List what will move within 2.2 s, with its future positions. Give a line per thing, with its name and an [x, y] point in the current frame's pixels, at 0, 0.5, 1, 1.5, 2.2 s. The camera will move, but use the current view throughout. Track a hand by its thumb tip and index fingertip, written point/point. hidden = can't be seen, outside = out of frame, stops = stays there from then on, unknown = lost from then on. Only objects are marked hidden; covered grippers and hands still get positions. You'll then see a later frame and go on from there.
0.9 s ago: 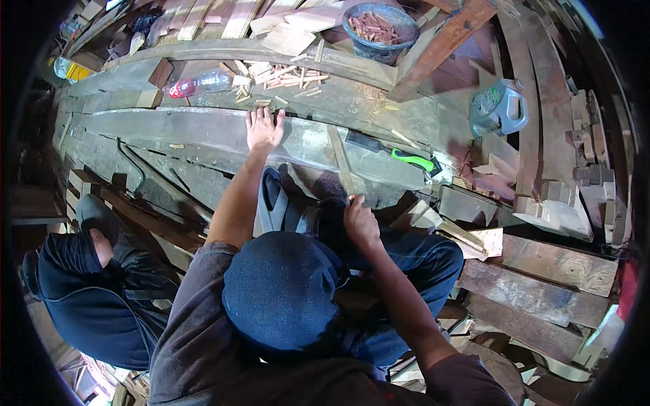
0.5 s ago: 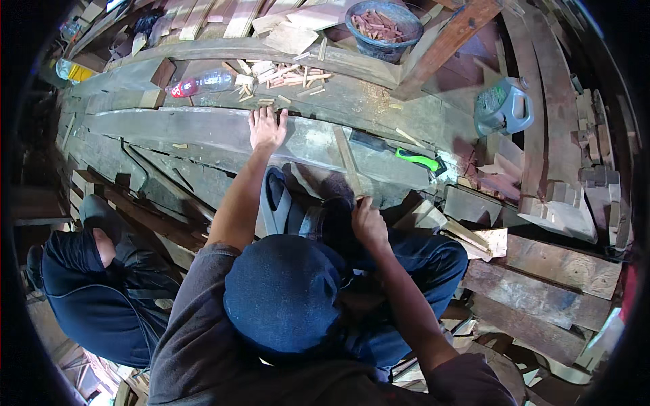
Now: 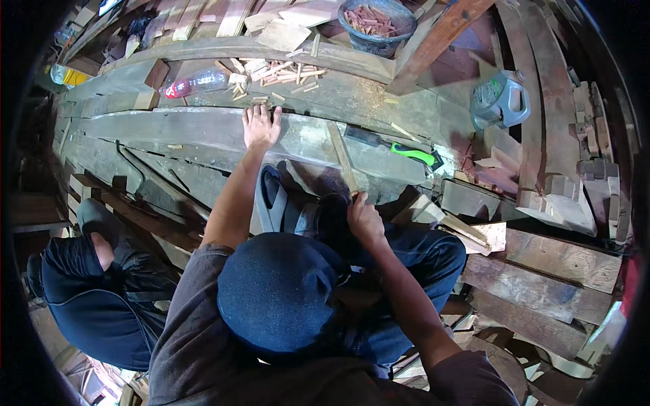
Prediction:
flat wooden stick: [342, 159] [343, 157] [348, 159] [344, 156] [346, 137]
right hand: [350, 202]/[362, 198] [350, 197]/[361, 196] [351, 202]/[361, 200] [349, 197]/[361, 197] [349, 177]/[360, 177]

